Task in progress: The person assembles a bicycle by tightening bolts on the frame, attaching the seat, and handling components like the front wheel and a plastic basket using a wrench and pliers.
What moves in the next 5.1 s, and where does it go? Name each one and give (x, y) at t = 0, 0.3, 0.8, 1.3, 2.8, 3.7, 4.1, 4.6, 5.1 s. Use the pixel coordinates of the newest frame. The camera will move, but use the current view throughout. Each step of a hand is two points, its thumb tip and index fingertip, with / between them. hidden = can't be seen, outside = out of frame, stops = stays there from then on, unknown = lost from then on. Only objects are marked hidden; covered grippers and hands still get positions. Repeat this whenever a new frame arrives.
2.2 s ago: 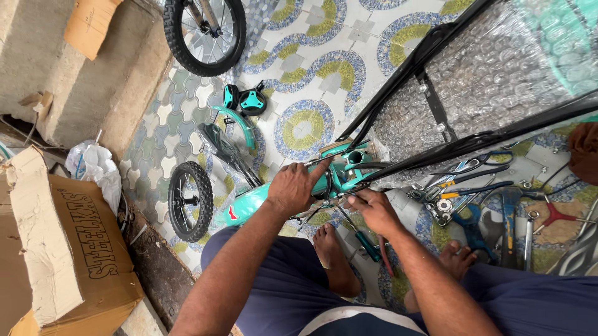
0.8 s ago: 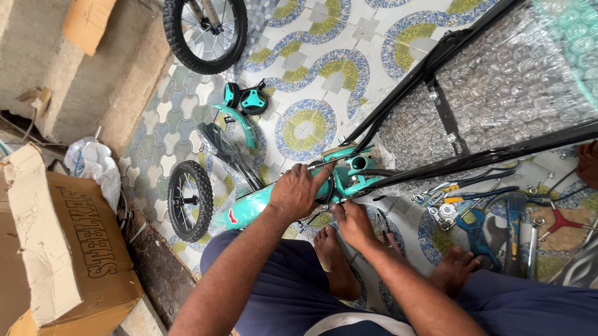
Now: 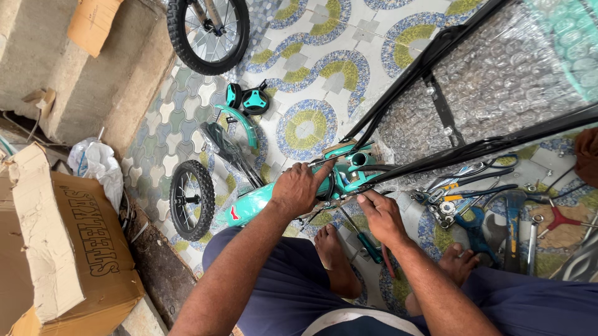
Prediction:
left hand: (315, 194)/(332, 156) (312, 193)/(330, 158) (316, 200)/(327, 157) (315, 209)/(323, 163) outside outside unknown
right hand: (360, 196)/(359, 195) (354, 198)/(352, 200) (358, 198)/(357, 204) (386, 242)/(385, 240) outside/(309, 331) outside outside (458, 213)/(467, 202) (410, 212)/(423, 200)

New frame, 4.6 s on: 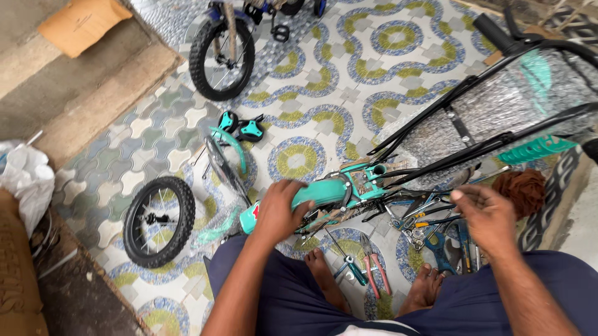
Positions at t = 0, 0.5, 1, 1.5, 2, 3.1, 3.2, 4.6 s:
bubble-wrapped bicycle seat with backrest: (493, 110) (493, 110) (485, 114) (489, 76) (281, 147) (295, 142) (296, 142) (274, 158)
left hand: (313, 205)/(306, 186) (317, 208)/(312, 181) (291, 225)/(270, 191) (286, 215)/(276, 189) (240, 204)/(243, 182) (277, 166)/(253, 167) (278, 166)/(253, 166) (266, 188)/(238, 176)
right hand: (453, 196)/(454, 192) (404, 211)/(409, 204) (478, 172)/(494, 159) (408, 150)/(503, 122) (287, 196)/(285, 170) (320, 206)/(327, 185) (318, 201)/(325, 187) (323, 213)/(324, 203)

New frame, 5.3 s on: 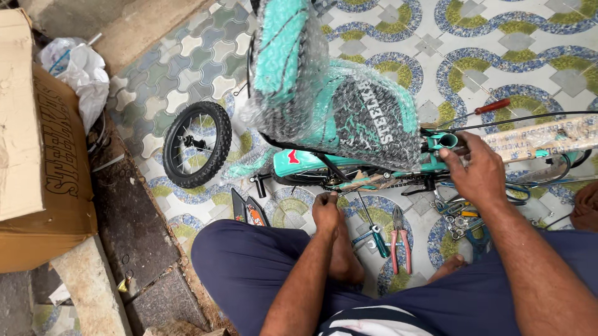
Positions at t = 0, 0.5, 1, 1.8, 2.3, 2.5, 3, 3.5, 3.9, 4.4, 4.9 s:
bubble-wrapped bicycle seat with backrest: (332, 103) (332, 103) (332, 103) (332, 103) (332, 103) (332, 103) (332, 103) (332, 103) (332, 103) (305, 119) (325, 91)
left hand: (334, 193)/(335, 196) (329, 195)/(331, 192) (334, 190)/(338, 188) (331, 190)/(340, 189) (329, 190)/(341, 192) (328, 189)/(339, 192) (330, 190)/(339, 192) (329, 189)/(337, 191) (322, 184)/(318, 184) (282, 145)/(276, 153) (321, 106)/(286, 112)
right hand: (445, 151)/(459, 134) (441, 167)/(463, 144) (432, 180)/(454, 159) (430, 190)/(454, 164) (431, 191)/(455, 167) (429, 192)/(453, 169) (428, 192)/(452, 167) (426, 192)/(452, 166) (417, 192)/(430, 177) (351, 177)/(351, 160) (332, 165)/(342, 163)

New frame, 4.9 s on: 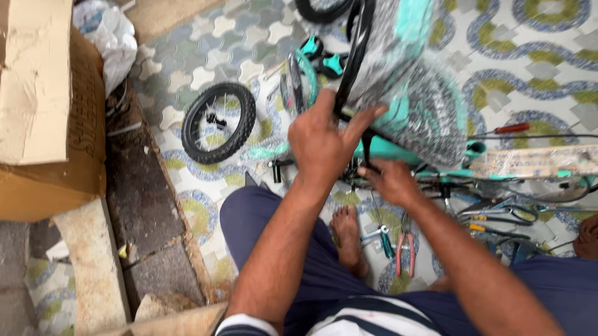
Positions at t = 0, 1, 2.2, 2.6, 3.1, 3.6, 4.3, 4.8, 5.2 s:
bubble-wrapped bicycle seat with backrest: (397, 93) (366, 104) (361, 101) (350, 104) (342, 102) (344, 104) (346, 103) stops
green-handled screwdriver: (384, 233) (384, 233) (384, 233) (384, 233) (384, 233) (384, 233) (379, 219) (378, 219) (398, 246)
left hand: (380, 107)/(341, 108) (341, 121)/(314, 131) (347, 197)/(352, 179) (341, 176)/(340, 173) (345, 175)/(345, 172) (347, 174)/(348, 169) (353, 168)/(336, 162) (356, 156)/(335, 162) (353, 152)/(337, 166)
right hand: (361, 167)/(371, 167) (349, 181)/(365, 183) (375, 190)/(371, 176) (374, 185)/(372, 173) (369, 185)/(372, 177) (358, 190)/(368, 175) (377, 228)/(376, 222) (383, 232)/(383, 223) (398, 254)/(401, 240)

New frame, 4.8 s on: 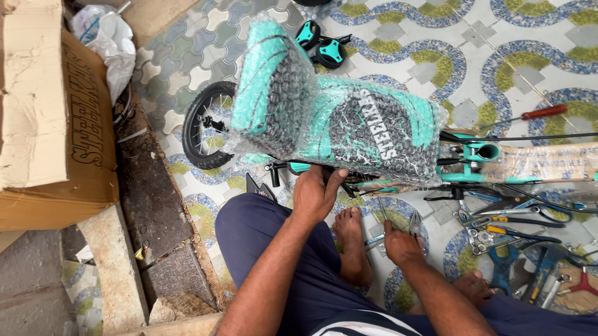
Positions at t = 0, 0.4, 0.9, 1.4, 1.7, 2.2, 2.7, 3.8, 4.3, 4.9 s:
green-handled screwdriver: (387, 224) (408, 255) (394, 278) (383, 283) (374, 283) (356, 280) (372, 256) (382, 220) (403, 264) (421, 234)
left hand: (346, 174)/(326, 179) (341, 170)/(329, 183) (346, 165)/(333, 179) (347, 158)/(331, 168) (347, 162)/(333, 173) (343, 165)/(333, 172) (348, 169)/(325, 189) (335, 168)/(324, 188) (335, 171)/(328, 183) (333, 169)/(328, 178)
right hand: (392, 239)/(392, 229) (408, 264)/(412, 247) (404, 295)/(408, 277) (393, 310)/(397, 287) (385, 305)/(390, 283) (364, 296)/(366, 280) (380, 271)/(387, 256) (418, 228)/(396, 209) (426, 275)/(421, 262) (348, 211)/(364, 183)

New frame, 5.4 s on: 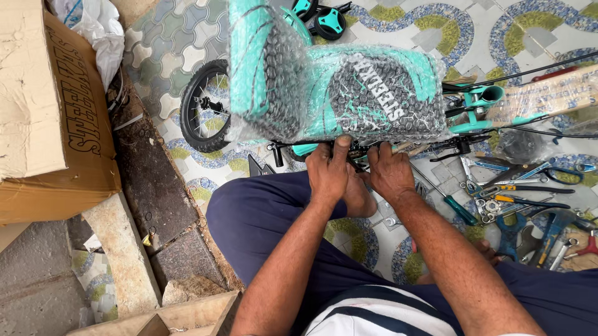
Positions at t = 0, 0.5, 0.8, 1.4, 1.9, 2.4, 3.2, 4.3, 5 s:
bubble-wrapped bicycle seat with backrest: (332, 89) (336, 89) (324, 89) (330, 93) (333, 93) (335, 94) (339, 90) (342, 89) (299, 91)
pink-handled pliers: (414, 245) (414, 245) (414, 245) (427, 205) (386, 199) (388, 214) (379, 213) (372, 228) (405, 233)
left hand: (346, 137)/(339, 160) (350, 134)/(339, 155) (349, 144)/(338, 150) (352, 149)/(338, 152) (351, 149)/(337, 151) (352, 150)/(337, 152) (355, 150)/(339, 156) (356, 150)/(337, 152) (351, 175)/(336, 169)
right hand: (362, 177)/(379, 153) (368, 183)/(378, 158) (431, 210)/(436, 203) (418, 224)/(419, 211) (378, 215)/(377, 209) (381, 215)/(382, 213) (380, 200)/(379, 199) (367, 219)/(370, 210) (478, 235)/(487, 235)

